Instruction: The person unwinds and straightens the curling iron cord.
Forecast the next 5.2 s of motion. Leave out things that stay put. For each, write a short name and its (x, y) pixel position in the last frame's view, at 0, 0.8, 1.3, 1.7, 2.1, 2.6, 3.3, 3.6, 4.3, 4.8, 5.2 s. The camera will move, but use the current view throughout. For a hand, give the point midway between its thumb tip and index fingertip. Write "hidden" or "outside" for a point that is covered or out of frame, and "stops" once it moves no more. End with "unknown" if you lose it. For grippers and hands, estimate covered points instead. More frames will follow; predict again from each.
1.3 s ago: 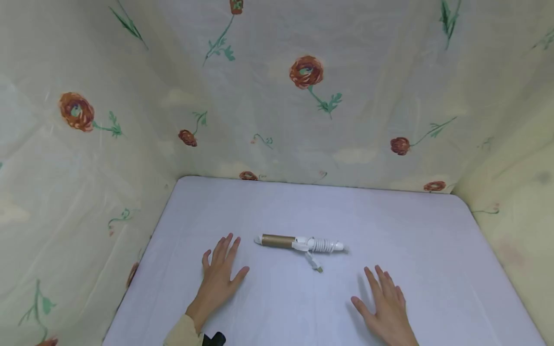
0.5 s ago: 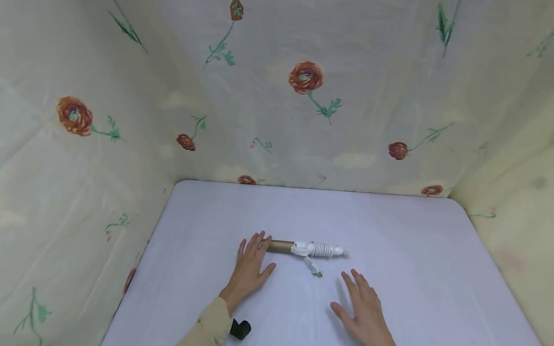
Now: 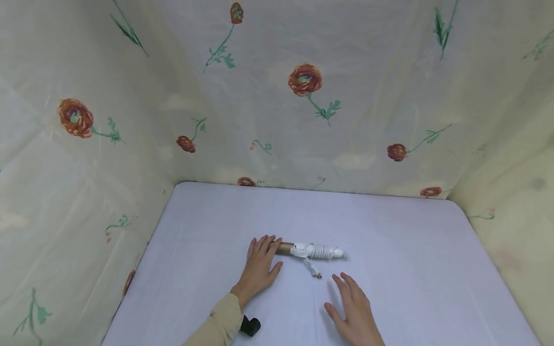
white and gold curling iron with cord: (301, 250) (301, 256) (300, 262) (300, 272) (301, 272) (292, 260) (294, 251) (294, 250) (292, 252) (290, 258) (290, 262)
left hand: (292, 245) (300, 249) (299, 255) (297, 262) (297, 263) (289, 257) (292, 248) (291, 247) (291, 248) (289, 252) (288, 255)
right hand: (336, 280) (331, 277) (330, 263) (336, 257) (339, 255) (330, 264) (319, 271) (317, 271) (320, 276) (319, 269) (324, 257)

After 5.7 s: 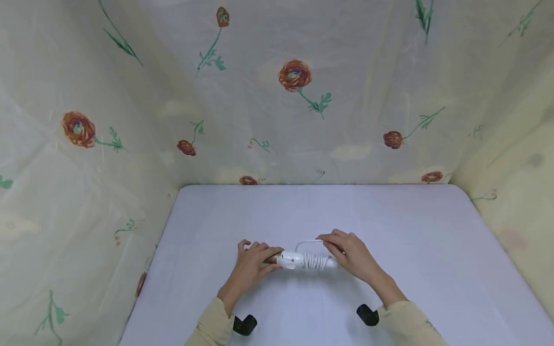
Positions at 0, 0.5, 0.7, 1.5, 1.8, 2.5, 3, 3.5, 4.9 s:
right hand: (329, 238) (328, 240) (328, 247) (320, 263) (318, 267) (319, 276) (321, 278) (323, 274) (331, 236)

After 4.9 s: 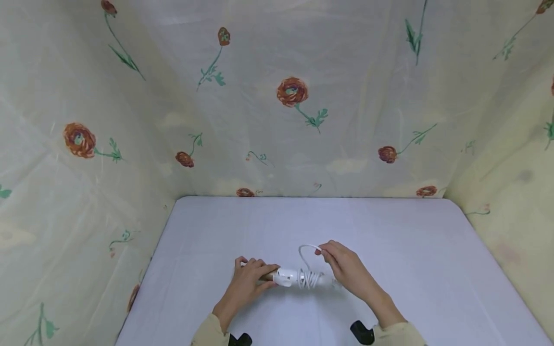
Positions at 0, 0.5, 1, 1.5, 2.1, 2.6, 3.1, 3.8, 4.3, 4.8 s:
white and gold curling iron with cord: (290, 278) (291, 286) (292, 288) (293, 288) (293, 278) (290, 267) stops
right hand: (327, 248) (333, 247) (337, 252) (336, 259) (332, 267) (318, 275) (317, 284) (317, 281) (317, 273) (321, 264)

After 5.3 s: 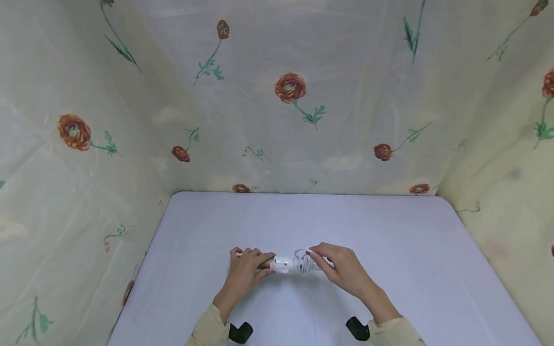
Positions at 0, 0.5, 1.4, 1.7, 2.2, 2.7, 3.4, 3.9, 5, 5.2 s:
right hand: (318, 249) (320, 243) (325, 238) (323, 236) (322, 242) (325, 255) (321, 273) (319, 282) (327, 276) (327, 275)

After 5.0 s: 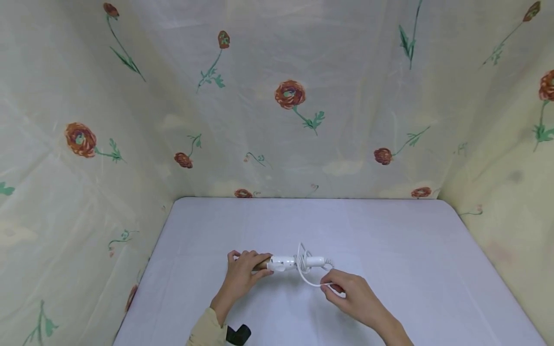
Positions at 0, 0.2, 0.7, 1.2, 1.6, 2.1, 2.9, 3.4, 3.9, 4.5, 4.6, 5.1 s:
right hand: (329, 280) (329, 279) (332, 270) (331, 260) (334, 249) (337, 242) (339, 239) (338, 250) (336, 264) (323, 261) (318, 262) (307, 269)

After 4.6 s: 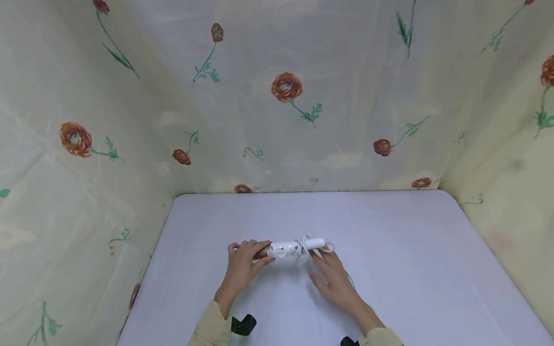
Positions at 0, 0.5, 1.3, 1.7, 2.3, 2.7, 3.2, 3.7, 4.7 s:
white and gold curling iron with cord: (283, 249) (282, 248) (285, 253) (286, 255) (285, 256) (285, 258) (285, 262) (283, 262) (282, 266)
left hand: (284, 246) (283, 244) (285, 249) (286, 250) (285, 251) (285, 252) (285, 255) (283, 256) (282, 259)
right hand: (318, 256) (308, 263) (305, 272) (308, 271) (314, 265) (316, 258) (316, 248) stops

